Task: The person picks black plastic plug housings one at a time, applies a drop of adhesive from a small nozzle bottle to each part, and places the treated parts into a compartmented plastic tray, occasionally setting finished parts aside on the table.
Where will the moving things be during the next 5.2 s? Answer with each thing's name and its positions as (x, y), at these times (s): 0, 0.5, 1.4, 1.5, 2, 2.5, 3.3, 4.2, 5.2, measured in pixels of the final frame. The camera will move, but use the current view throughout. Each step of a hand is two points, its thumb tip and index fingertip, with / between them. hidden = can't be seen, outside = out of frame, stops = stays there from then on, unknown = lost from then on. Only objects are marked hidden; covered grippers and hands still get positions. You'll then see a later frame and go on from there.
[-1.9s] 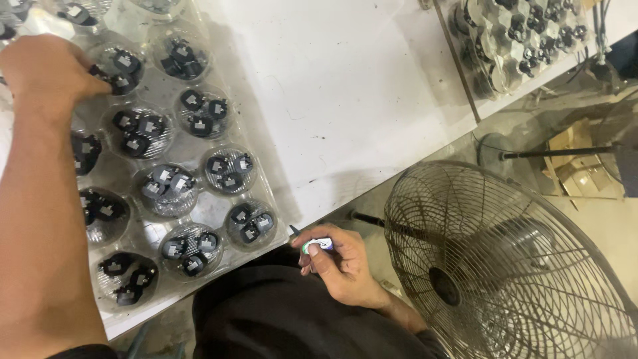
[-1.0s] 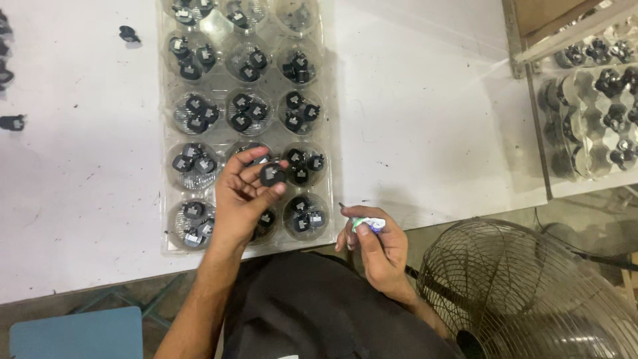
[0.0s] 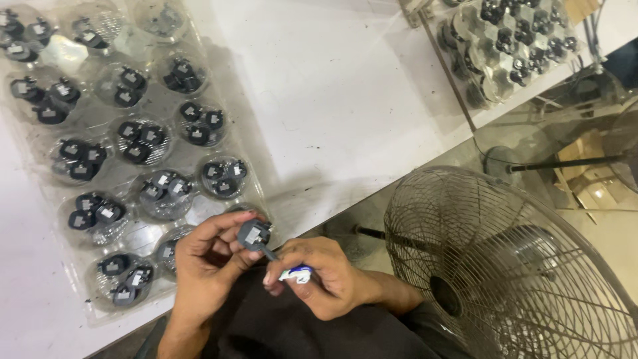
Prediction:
small adhesive tube with nozzle: (294, 272) (315, 271) (312, 263) (312, 263) (321, 244) (309, 249) (311, 249) (307, 241) (170, 248)
black plug housing with white label: (254, 234) (264, 236) (263, 230) (261, 228) (254, 226) (267, 239) (268, 238) (103, 73) (100, 73)
left hand: (258, 252)/(250, 216) (268, 251)/(259, 214) (268, 246)/(258, 210) (267, 245)/(256, 209) (253, 238)/(257, 208) (260, 252)/(271, 224) (255, 244)/(279, 225) (112, 81)/(93, 66) outside
right hand: (292, 276)/(275, 274) (307, 273)/(296, 275) (305, 260)/(293, 263) (305, 261)/(293, 263) (313, 244)/(300, 244) (301, 253)/(291, 255) (305, 249)/(295, 252) (303, 243)/(293, 240) (166, 250)/(158, 248)

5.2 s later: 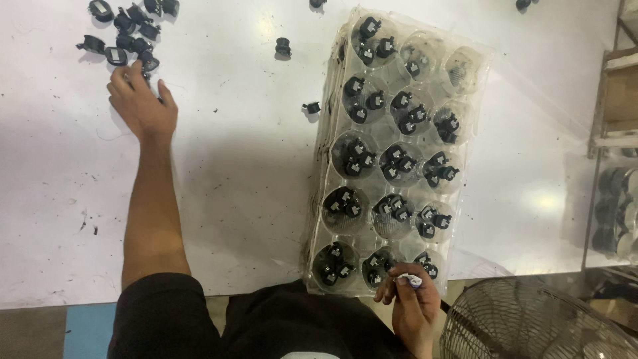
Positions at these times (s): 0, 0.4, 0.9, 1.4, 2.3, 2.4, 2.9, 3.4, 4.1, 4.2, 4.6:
small adhesive tube with nozzle: (409, 280) (380, 277) (398, 284) (456, 292) (439, 271) (434, 270) (419, 260) (419, 257) (413, 250) (416, 251) (423, 252)
handful of black plug housings: (140, 76) (141, 108) (349, 104) (393, 92) (462, 72) stops
black plug housing: (312, 107) (312, 107) (312, 107) (312, 107) (312, 107) (315, 108) (310, 124) (312, 121) (325, 88) (326, 88) (297, 70)
black plug housing: (283, 47) (283, 47) (283, 47) (283, 47) (283, 47) (283, 47) (283, 47) (283, 47) (311, 76) (308, 80) (293, 96)
left hand: (162, 80)/(134, 51) (149, 97)/(138, 89) (366, 109)/(359, 106) (503, 48)/(487, 29) (319, 122)/(317, 91) (322, 119)/(319, 105) (312, 132)/(310, 131) (316, 131)/(299, 72) (328, 91)/(333, 71) (330, 91)/(333, 73) (307, 70)/(302, 64)
right hand: (403, 279)/(394, 271) (375, 277)/(366, 272) (393, 284)/(383, 278) (451, 288)/(441, 283) (433, 270)/(422, 265) (428, 269)/(417, 264) (414, 261)/(404, 256) (414, 257)/(405, 252) (409, 251)/(400, 246) (411, 252)/(401, 247) (417, 252)/(408, 247)

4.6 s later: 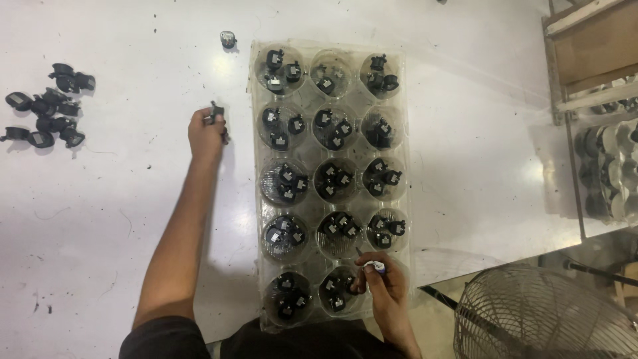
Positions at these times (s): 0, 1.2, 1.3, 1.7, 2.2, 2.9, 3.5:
small adhesive tube with nozzle: (374, 265) (377, 266) (380, 268) (389, 272) (388, 279) (415, 282) (450, 267)
black plug housing: (216, 112) (329, 63) (335, 56) (342, 69) stops
black plug housing: (224, 135) hidden hidden hidden (325, 71) stops
left hand: (226, 109)/(222, 104) (331, 70)/(324, 65) (340, 62)/(327, 54) (336, 81)/(335, 60) (324, 54)/(327, 39) (316, 223)/(318, 210) (344, 142)/(320, 141)
right hand: (368, 266)/(358, 263) (373, 268)/(366, 261) (376, 270)/(369, 263) (383, 273)/(375, 267) (383, 279)/(375, 274) (405, 281)/(415, 272) (437, 269)/(449, 261)

